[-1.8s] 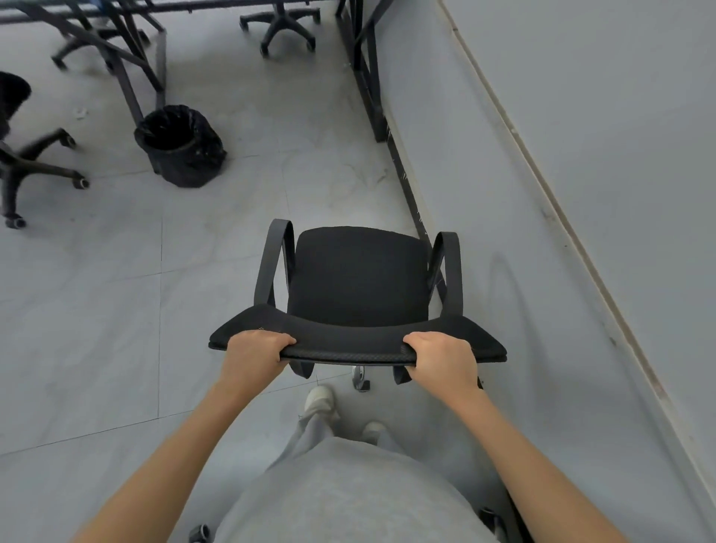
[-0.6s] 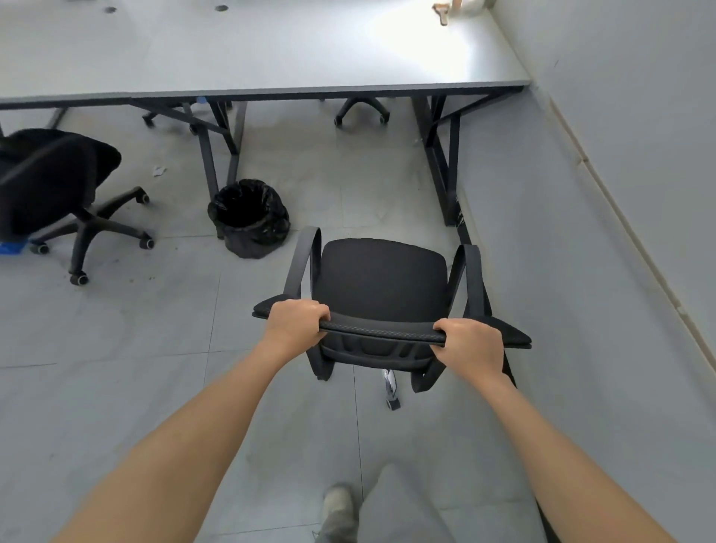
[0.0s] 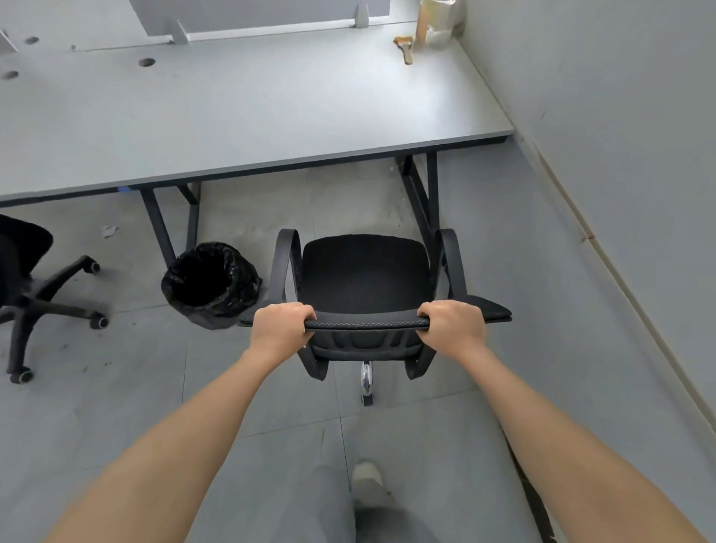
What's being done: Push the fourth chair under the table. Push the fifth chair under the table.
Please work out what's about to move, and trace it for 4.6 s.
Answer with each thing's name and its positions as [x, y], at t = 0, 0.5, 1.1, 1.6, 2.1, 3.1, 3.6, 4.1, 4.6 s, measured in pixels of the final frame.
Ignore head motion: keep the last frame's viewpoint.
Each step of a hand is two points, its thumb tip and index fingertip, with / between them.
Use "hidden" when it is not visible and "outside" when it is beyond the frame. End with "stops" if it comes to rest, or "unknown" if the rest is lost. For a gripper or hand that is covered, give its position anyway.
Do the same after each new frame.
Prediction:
black office chair with chrome base: [367, 302] [354, 203] [352, 169] [358, 172] [354, 174] [346, 179] [362, 255] stops
left hand: [311, 320]/[312, 319] [301, 208]/[303, 210] [297, 188]/[296, 174] [308, 195]/[303, 188] [324, 199]/[318, 207] [310, 199]/[303, 205] [258, 248]/[259, 238] [90, 394]/[77, 385] outside
right hand: [418, 320]/[420, 318] [389, 218]/[393, 222] [381, 180]/[387, 189] [395, 179]/[399, 187] [409, 173]/[409, 187] [398, 179]/[398, 193] [323, 206]/[307, 202] [182, 300]/[165, 304] outside

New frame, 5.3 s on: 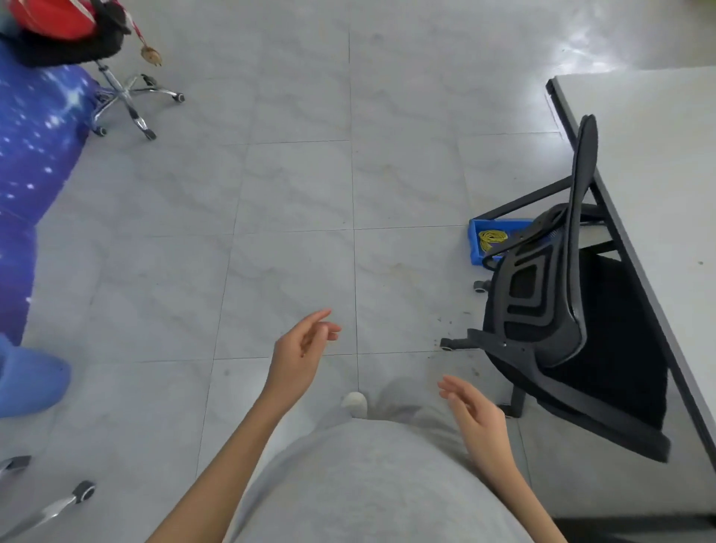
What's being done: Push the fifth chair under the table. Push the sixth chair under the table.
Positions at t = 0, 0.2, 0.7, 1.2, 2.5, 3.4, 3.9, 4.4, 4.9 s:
black mesh office chair: [565, 308] [565, 308] [565, 308] [565, 308] [545, 324] [537, 319] [536, 323] [558, 355] [558, 355]
left hand: [324, 329]/[334, 313] [370, 233]/[380, 223] [410, 151]/[421, 144] [557, 118]/[569, 129] [545, 224]/[558, 217] [525, 218]/[538, 211] [524, 224]/[538, 217] [512, 177]/[520, 182] [364, 116]/[374, 110]
right hand: [451, 399]/[439, 384] [461, 337]/[453, 320] [511, 152]/[508, 140] [558, 209]/[584, 204] [591, 347]/[608, 343] [565, 338]/[573, 334] [568, 342]/[580, 342] [542, 242]/[558, 231] [431, 173]/[428, 160]

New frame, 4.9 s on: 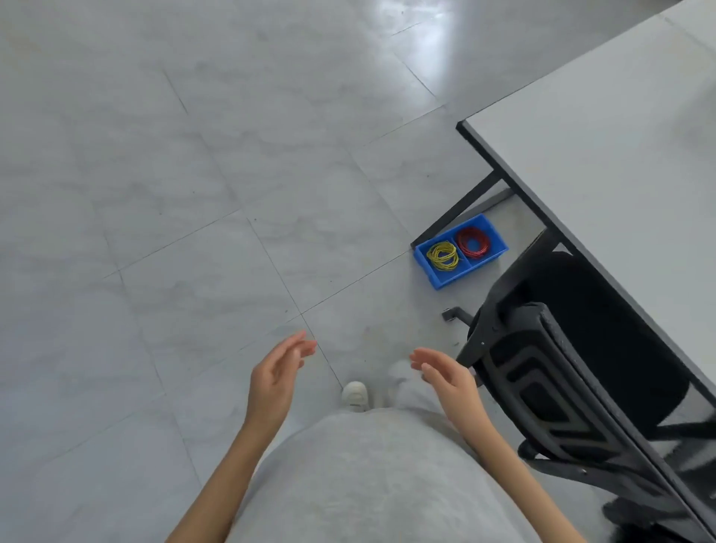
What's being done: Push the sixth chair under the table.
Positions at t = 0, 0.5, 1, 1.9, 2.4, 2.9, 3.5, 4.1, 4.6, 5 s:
left hand: [300, 348]/[311, 335] [284, 157]/[288, 146] [306, 6]/outside outside outside outside outside outside outside outside
right hand: [423, 369]/[412, 356] [385, 164]/[379, 150] [390, 8]/outside outside outside outside outside outside outside outside

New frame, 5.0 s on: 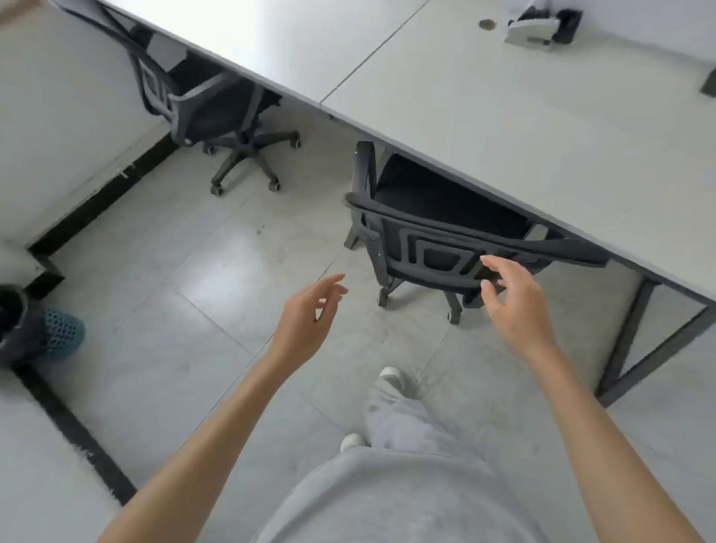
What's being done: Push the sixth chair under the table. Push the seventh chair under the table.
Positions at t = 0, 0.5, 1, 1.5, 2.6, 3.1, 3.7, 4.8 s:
black office chair with worn backrest: [447, 235] [446, 244] [440, 255] [446, 267] [459, 294] [487, 287] [514, 292] [506, 299]
left hand: [332, 294]/[343, 278] [401, 234]/[391, 223] [366, 217]/[367, 201] [361, 198]/[361, 183] [377, 256]/[378, 237] [428, 262]/[427, 247] [484, 287]/[472, 271] [156, 291]/[165, 276]
right hand: [486, 281]/[482, 260] [505, 247]/[505, 244] [447, 256]/[457, 258] [426, 292]/[442, 272] [488, 353]/[489, 333] [550, 346]/[552, 337] [617, 365]/[617, 343] [268, 260]/[259, 255]

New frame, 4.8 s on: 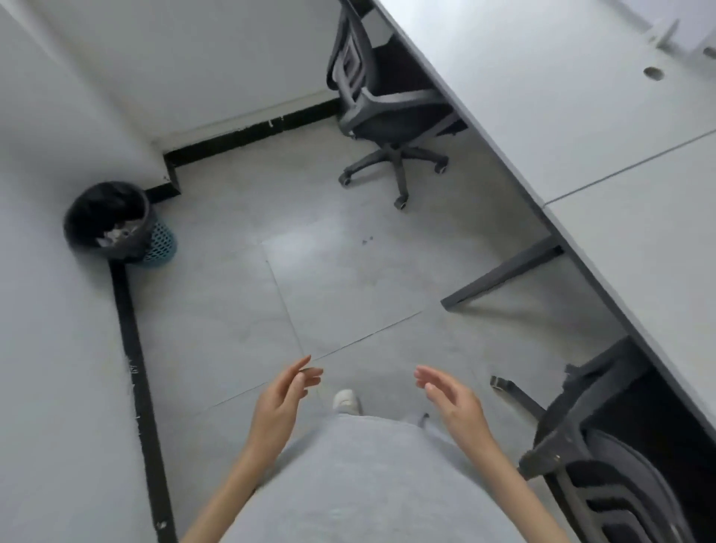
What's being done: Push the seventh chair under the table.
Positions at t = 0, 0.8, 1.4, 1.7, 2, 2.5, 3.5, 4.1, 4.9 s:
dark gray mesh office chair: [386, 95] [386, 95] [386, 95] [386, 95] [379, 109] [373, 111] [373, 98] [368, 89] [352, 94]
left hand: [300, 374]/[314, 358] [183, 154]/[187, 144] outside outside outside outside outside outside outside
right hand: [424, 389]/[414, 373] [247, 71]/[233, 63] [257, 21]/[246, 6] outside outside outside [344, 12]/[350, 2] [341, 40]/[337, 20] [317, 60]/[328, 48]

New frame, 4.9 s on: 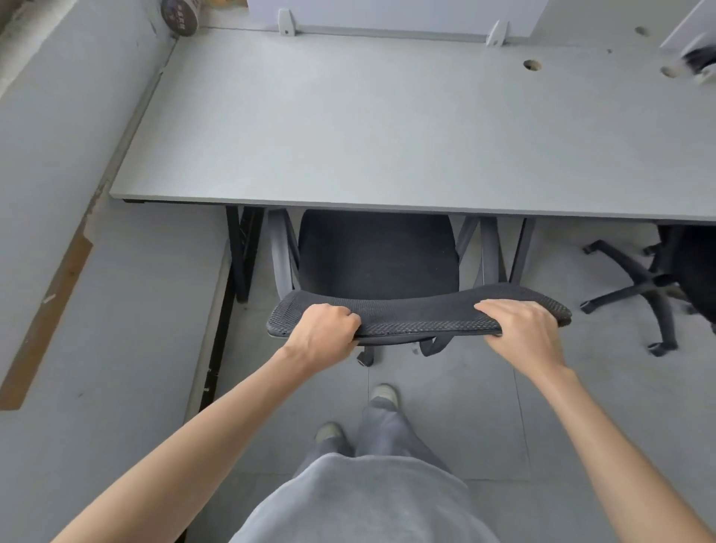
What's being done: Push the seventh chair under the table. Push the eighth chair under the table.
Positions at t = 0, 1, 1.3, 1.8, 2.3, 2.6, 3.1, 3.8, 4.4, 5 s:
dark gray mesh office chair: [386, 291] [369, 245] [390, 229] [396, 218] [405, 208] [415, 205] [415, 205] hidden hidden hidden
left hand: [352, 329]/[343, 327] [317, 253]/[307, 246] [345, 235]/[333, 232] [349, 238]/[336, 225] [381, 225]/[382, 214] [463, 250]/[474, 250] [669, 373]/[687, 383] outside outside outside
right hand: [490, 333]/[480, 311] [424, 277]/[426, 266] [453, 230]/[447, 230] [455, 227]/[448, 224] [453, 231]/[451, 211] [540, 290]/[545, 276] [637, 514]/[654, 503] outside outside outside

